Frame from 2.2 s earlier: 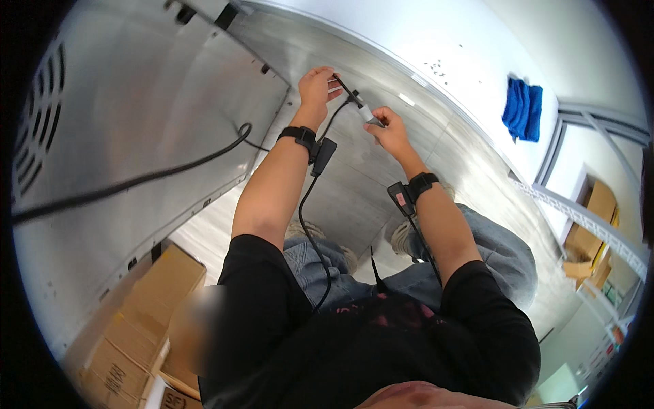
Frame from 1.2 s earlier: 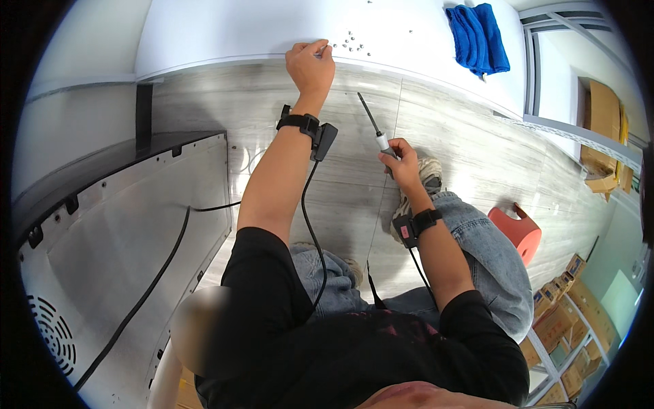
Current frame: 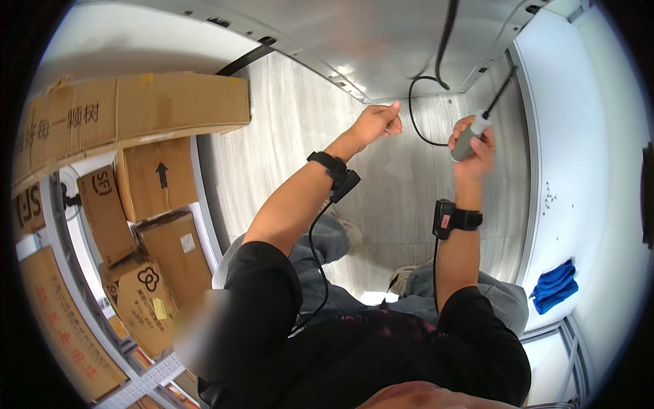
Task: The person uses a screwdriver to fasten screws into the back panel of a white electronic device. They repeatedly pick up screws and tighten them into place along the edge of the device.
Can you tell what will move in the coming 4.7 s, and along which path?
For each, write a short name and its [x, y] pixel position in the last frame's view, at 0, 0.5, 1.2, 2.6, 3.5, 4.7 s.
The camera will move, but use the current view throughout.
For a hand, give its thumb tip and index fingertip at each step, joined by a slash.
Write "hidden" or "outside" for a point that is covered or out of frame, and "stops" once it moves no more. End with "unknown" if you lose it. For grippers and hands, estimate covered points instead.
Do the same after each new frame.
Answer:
gray and white screwdriver: [480, 123] [362, 134] [360, 134] [358, 129] stops
left hand: [400, 110]/[401, 123] [339, 97]/[361, 97] [348, 85]/[363, 85] [344, 77]/[357, 76] [355, 79]/[353, 81] [355, 79]/[354, 79]
right hand: [474, 139]/[471, 125] [367, 153]/[366, 143] [366, 147]/[354, 146] [365, 146]/[353, 141] [347, 152]/[358, 134] [350, 159]/[352, 142]

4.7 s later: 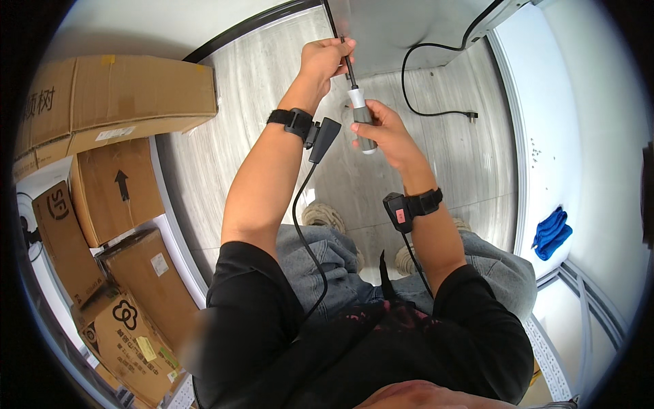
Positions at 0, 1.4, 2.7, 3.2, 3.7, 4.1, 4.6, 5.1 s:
gray and white screwdriver: [357, 96] [357, 97] [360, 98] [358, 98] [363, 101] [363, 104] [426, 124] [486, 165]
left hand: [353, 43]/[351, 44] [349, 44]/[350, 45] [351, 46]/[352, 44] [349, 46]/[351, 44] [343, 44]/[352, 42] [340, 43]/[352, 44] [427, 58]/[431, 58] [507, 116]/[508, 117]
right hand: [356, 125]/[353, 109] [363, 126]/[351, 109] [369, 112]/[360, 102] [366, 117]/[360, 101] [361, 123]/[361, 108] [363, 125]/[361, 110] [419, 141]/[420, 126] [476, 174]/[480, 165]

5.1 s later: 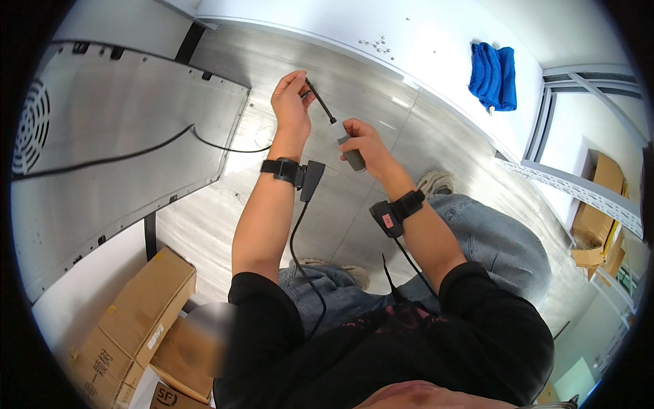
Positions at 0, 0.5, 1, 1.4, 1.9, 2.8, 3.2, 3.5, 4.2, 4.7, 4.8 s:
gray and white screwdriver: [337, 128] [388, 110] [396, 108] [395, 104] [299, 132] [234, 201] stops
small metal screw: hidden hidden [368, 47] [363, 48] [296, 93] [201, 182] stops
left hand: [300, 75]/[303, 72] [359, 50]/[359, 50] [367, 53]/[366, 49] [365, 55]/[361, 49] [278, 115]/[284, 121] [201, 186]/[204, 179] [202, 183]/[203, 178] [202, 184]/[203, 180] [204, 181]/[204, 180] stops
right hand: [341, 143]/[338, 130] [389, 124]/[387, 113] [395, 121]/[393, 110] [393, 117]/[392, 105] [305, 149]/[297, 133] [244, 206]/[244, 205] [243, 204]/[241, 205] [241, 205]/[241, 204] [242, 212]/[242, 204] [240, 206]/[241, 208] [241, 206]/[241, 207]

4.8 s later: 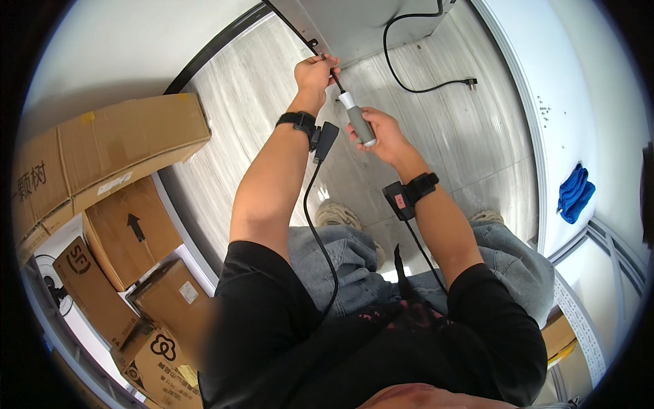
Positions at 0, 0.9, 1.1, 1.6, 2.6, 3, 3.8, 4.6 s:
left hand: [333, 60]/[331, 58] [332, 59]/[331, 59] [334, 60]/[331, 60] [334, 61]/[333, 59] [334, 61]/[332, 59] [334, 63]/[331, 59] [325, 56]/[330, 56] [319, 58]/[327, 57]
right hand: [360, 114]/[351, 116] [346, 117]/[348, 114] [354, 111]/[347, 115] [354, 115]/[347, 119] [356, 118]/[348, 117] [354, 117]/[346, 116] [348, 119]/[351, 116] [347, 126]/[356, 116]

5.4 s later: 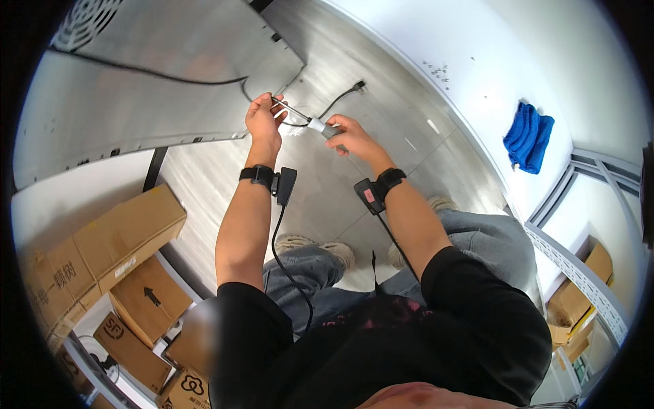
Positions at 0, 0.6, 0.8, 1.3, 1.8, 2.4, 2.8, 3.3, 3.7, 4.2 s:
gray and white screwdriver: [315, 124] [420, 128] [431, 145] [422, 142] [354, 115] [330, 103] [326, 93] stops
small metal screw: hidden hidden hidden [421, 69] [370, 67] [308, 72] [303, 68] stops
left hand: [268, 94]/[272, 93] [405, 64]/[404, 64] [422, 72]/[419, 70] [420, 70]/[418, 67] [313, 80]/[320, 91] [308, 75]/[314, 73] [303, 71]/[307, 69] [306, 69]/[308, 68] stops
right hand: [328, 143]/[328, 133] [415, 146]/[419, 137] [424, 160]/[428, 153] [415, 160]/[420, 152] [353, 135]/[356, 126] [343, 112]/[339, 113] [343, 101]/[340, 104] [345, 101]/[341, 106] [346, 101]/[341, 104] [339, 105]/[342, 104]

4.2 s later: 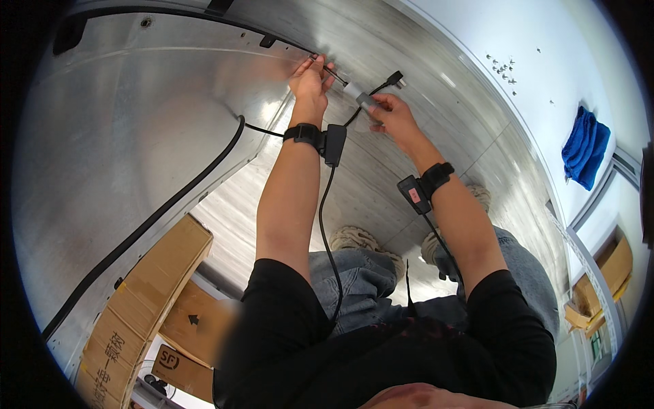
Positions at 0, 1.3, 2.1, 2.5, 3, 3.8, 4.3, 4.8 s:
gray and white screwdriver: [352, 90] [352, 90] [351, 93] [352, 92] [351, 92] [356, 91] [355, 93] [366, 97]
right hand: [370, 105]/[371, 99] [360, 111]/[370, 98] [361, 108]/[365, 97] [360, 114]/[366, 96] [357, 113]/[364, 99] [364, 113]/[370, 95] [362, 115]/[369, 98] [372, 119]/[378, 105]

